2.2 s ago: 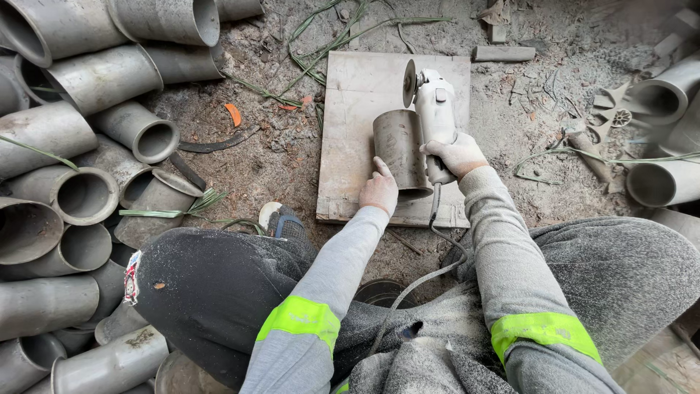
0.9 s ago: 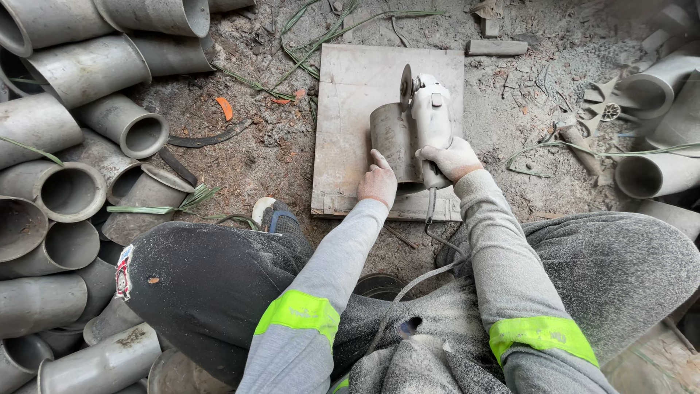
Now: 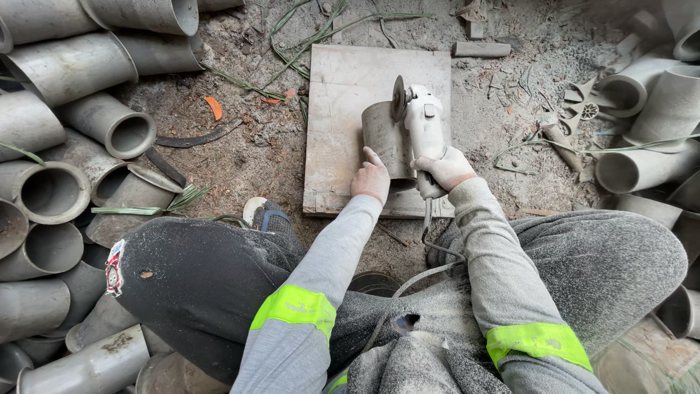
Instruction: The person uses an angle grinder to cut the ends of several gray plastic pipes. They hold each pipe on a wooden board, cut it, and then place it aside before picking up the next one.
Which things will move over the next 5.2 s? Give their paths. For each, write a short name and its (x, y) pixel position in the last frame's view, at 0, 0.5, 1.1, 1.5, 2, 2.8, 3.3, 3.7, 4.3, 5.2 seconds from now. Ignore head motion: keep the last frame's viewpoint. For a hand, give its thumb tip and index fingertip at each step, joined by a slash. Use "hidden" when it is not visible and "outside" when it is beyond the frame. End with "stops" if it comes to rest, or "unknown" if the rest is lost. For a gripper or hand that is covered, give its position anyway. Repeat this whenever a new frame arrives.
white angle grinder: (424, 135) (424, 143) (425, 154) (427, 160) (427, 169) (429, 180) (430, 188) (430, 191) (449, 180) (447, 181)
right hand: (415, 165)/(421, 163) (415, 172)/(420, 170) (415, 184)/(420, 183) (417, 192)/(424, 188) (417, 200)/(424, 196) (419, 213)/(427, 208) (419, 222)/(428, 212) (420, 225)/(428, 216) (441, 212)/(441, 214) (439, 204)/(442, 203)

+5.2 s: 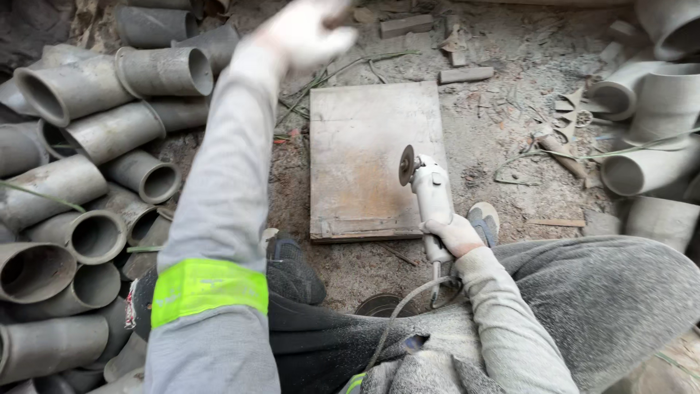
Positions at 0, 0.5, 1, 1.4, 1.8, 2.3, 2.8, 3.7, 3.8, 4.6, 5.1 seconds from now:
white angle grinder: (432, 201) (416, 195) (410, 185) (351, 181) (368, 188) (397, 172) (376, 154) (372, 153) (373, 153) (375, 157) (377, 161)
gray plastic pipe: (142, 175) (142, 175) (147, 160) (111, 166) (216, 157) (348, 183) stops
right hand: (425, 224)/(430, 223) (411, 220)/(415, 220) (405, 215)/(411, 211) (356, 209)/(360, 206) (372, 214)/(374, 212) (393, 203)/(398, 198) (374, 184)/(381, 177) (371, 182)/(379, 173) (371, 182)/(379, 173) (374, 186)/(382, 177) (376, 191)/(384, 184)

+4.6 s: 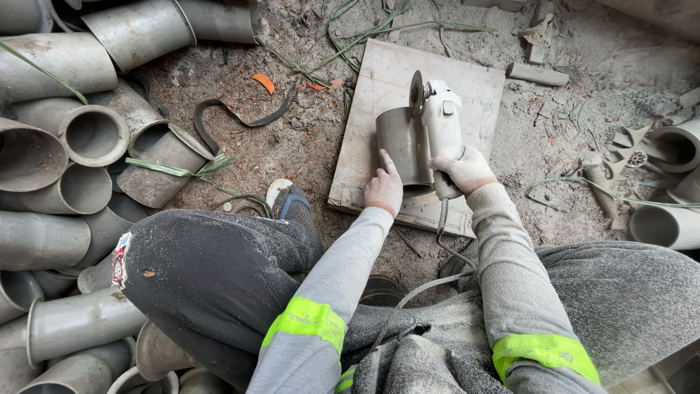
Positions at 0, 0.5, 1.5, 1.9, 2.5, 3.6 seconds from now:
white angle grinder: (441, 132) (443, 138) (442, 151) (442, 158) (444, 166) (445, 183)
right hand: (432, 163)/(441, 156) (434, 169)/(441, 164) (434, 184)/(440, 177) (434, 192)/(441, 185) (434, 201)/(441, 197) (436, 218)/(447, 212)

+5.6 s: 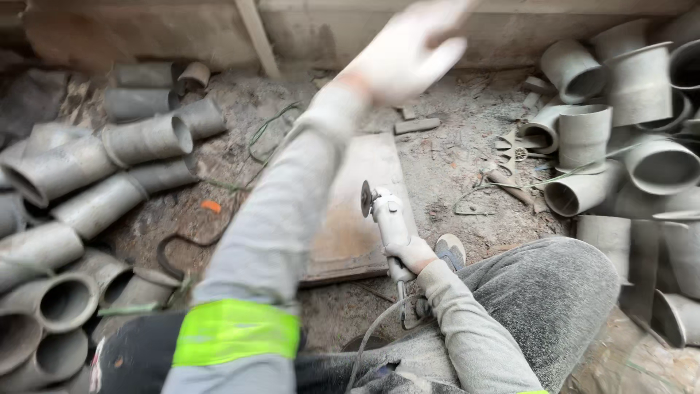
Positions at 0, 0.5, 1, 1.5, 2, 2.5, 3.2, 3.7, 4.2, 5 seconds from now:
white angle grinder: (392, 228) (372, 226) (335, 224) (348, 217) (361, 200) (349, 184) (350, 182) (352, 185) (356, 190) (357, 197)
gray plastic pipe: hidden hidden outside (149, 180) (323, 216) (331, 210) stops
left hand: (413, 92)/(423, 55) (158, 348)/(141, 333) (150, 381)/(148, 379) (140, 171)/(139, 166) (317, 237)/(308, 227) (324, 232)/(306, 216) (328, 229)/(308, 214) stops
right hand: (390, 249)/(394, 253) (373, 248)/(376, 249) (339, 246)/(346, 243) (352, 241)/(353, 240) (356, 231)/(363, 225) (345, 212)/(353, 205) (348, 209)/(354, 204) (350, 211)/(357, 207) (352, 216)/(360, 210) (354, 224)/(362, 219)

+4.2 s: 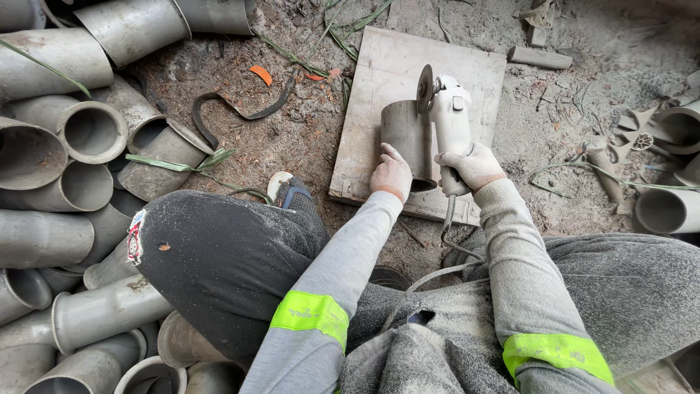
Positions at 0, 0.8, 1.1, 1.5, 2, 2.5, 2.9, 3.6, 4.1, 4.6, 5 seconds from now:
white angle grinder: (452, 129) (451, 138) (452, 143) (452, 148) (450, 154) (449, 162) (450, 169) (450, 181) (451, 192) (450, 195) (466, 191)
right hand: (439, 159)/(447, 154) (439, 169)/(446, 165) (438, 174)/(446, 170) (439, 180)/(446, 176) (438, 186)/(444, 183) (438, 195)/(445, 192) (438, 202)/(447, 198) (438, 216)/(448, 210) (439, 227)/(449, 216) (439, 230)/(448, 220) (454, 223)/(458, 218)

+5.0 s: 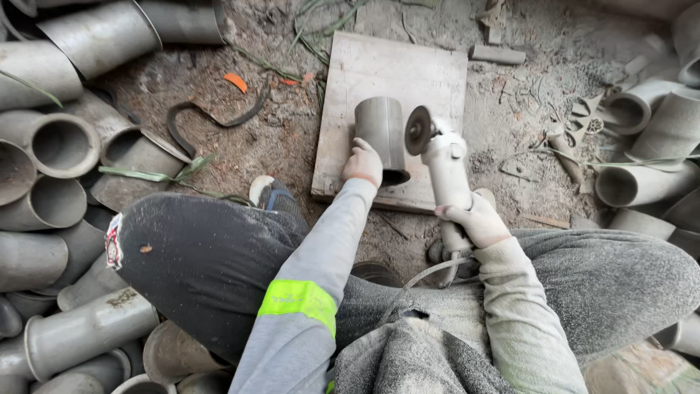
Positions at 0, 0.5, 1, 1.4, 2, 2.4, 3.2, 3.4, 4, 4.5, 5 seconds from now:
white angle grinder: (447, 178) (451, 180) (478, 161) (444, 159) (429, 154) (427, 148) (433, 140) (444, 131) (423, 117) (369, 93) (476, 127)
gray plastic pipe: (382, 140) (313, 128) hidden hidden hidden hidden hidden hidden hidden hidden hidden
gray plastic pipe: hidden outside outside outside outside outside outside outside outside outside (373, 83)
left hand: (369, 157)/(351, 135) (310, 98)/(296, 93) (609, 57)/(581, 73) (450, 166)/(452, 168) (437, 159)/(445, 157) (433, 156)/(439, 154) (441, 150)/(441, 142) (431, 153)/(422, 154) outside outside (366, 121)/(369, 114)
right hand: (438, 210)/(442, 205) (442, 203)/(443, 203) (464, 189)/(465, 187) (430, 198)/(440, 186) (528, 166)/(534, 160) (550, 151)/(555, 133) (411, 180)/(424, 164) (421, 173)/(432, 156) (408, 154)/(420, 136) (360, 135)/(371, 120) (452, 171)/(461, 159)

